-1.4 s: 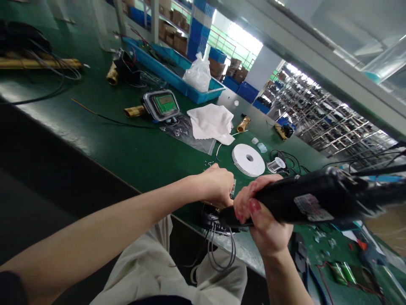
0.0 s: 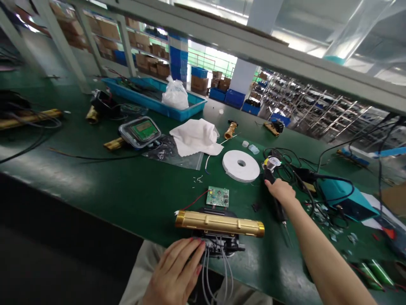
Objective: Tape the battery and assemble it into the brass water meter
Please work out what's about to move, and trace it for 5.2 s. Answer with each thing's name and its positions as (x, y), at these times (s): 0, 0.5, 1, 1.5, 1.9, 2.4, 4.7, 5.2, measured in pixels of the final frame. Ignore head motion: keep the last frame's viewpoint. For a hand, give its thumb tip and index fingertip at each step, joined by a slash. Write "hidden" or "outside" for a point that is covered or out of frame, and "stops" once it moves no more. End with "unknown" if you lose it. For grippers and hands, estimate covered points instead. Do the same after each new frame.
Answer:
brass water meter with black housing: (219, 230) (212, 234) (251, 217) (258, 227) (203, 224) (123, 202) (155, 214) (155, 214)
green circuit board with display: (218, 197) (218, 197) (210, 217) (199, 208) (174, 196) (85, 183) (130, 185) (130, 185)
clear plastic cover: hidden hidden hidden hidden hidden hidden (208, 126) (240, 116)
left hand: (193, 267)/(205, 250) (189, 273)/(204, 255) (196, 252)/(203, 240) (231, 242)/(242, 254) (181, 241)/(183, 236) (108, 218)/(111, 211) unknown
right hand: (267, 178)/(272, 178) (213, 240)/(214, 229) (274, 235)/(277, 214) (276, 245)/(268, 232) (224, 246)/(214, 234) (215, 230)/(213, 210) (217, 124)/(219, 126) (247, 131)/(244, 133)

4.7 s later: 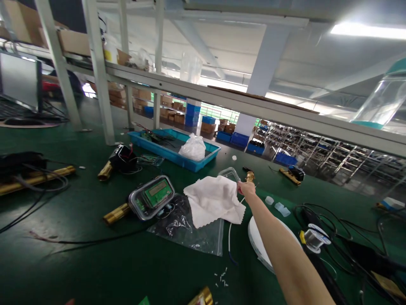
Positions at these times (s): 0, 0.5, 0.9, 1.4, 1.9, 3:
green circuit board with display: (145, 302) (145, 302) (145, 302) (145, 302) (145, 302) outside
clear plastic cover: (230, 180) (280, 179) outside hidden hidden outside
right hand: (241, 177)/(242, 179) (293, 200)/(288, 200) outside unknown

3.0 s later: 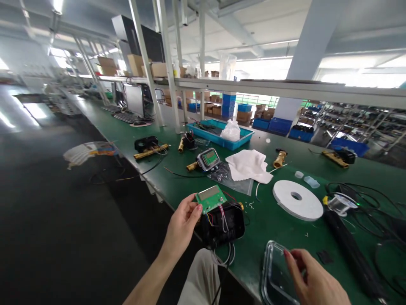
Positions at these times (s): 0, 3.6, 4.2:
green circuit board with display: (211, 199) (234, 220) (237, 221)
clear plastic cover: (280, 275) hidden (290, 268)
left hand: (202, 206)/(198, 195) (223, 220)/(225, 207) (226, 218)/(228, 202)
right hand: (285, 255)/(287, 263) (245, 218)/(241, 209) (250, 220)/(247, 215)

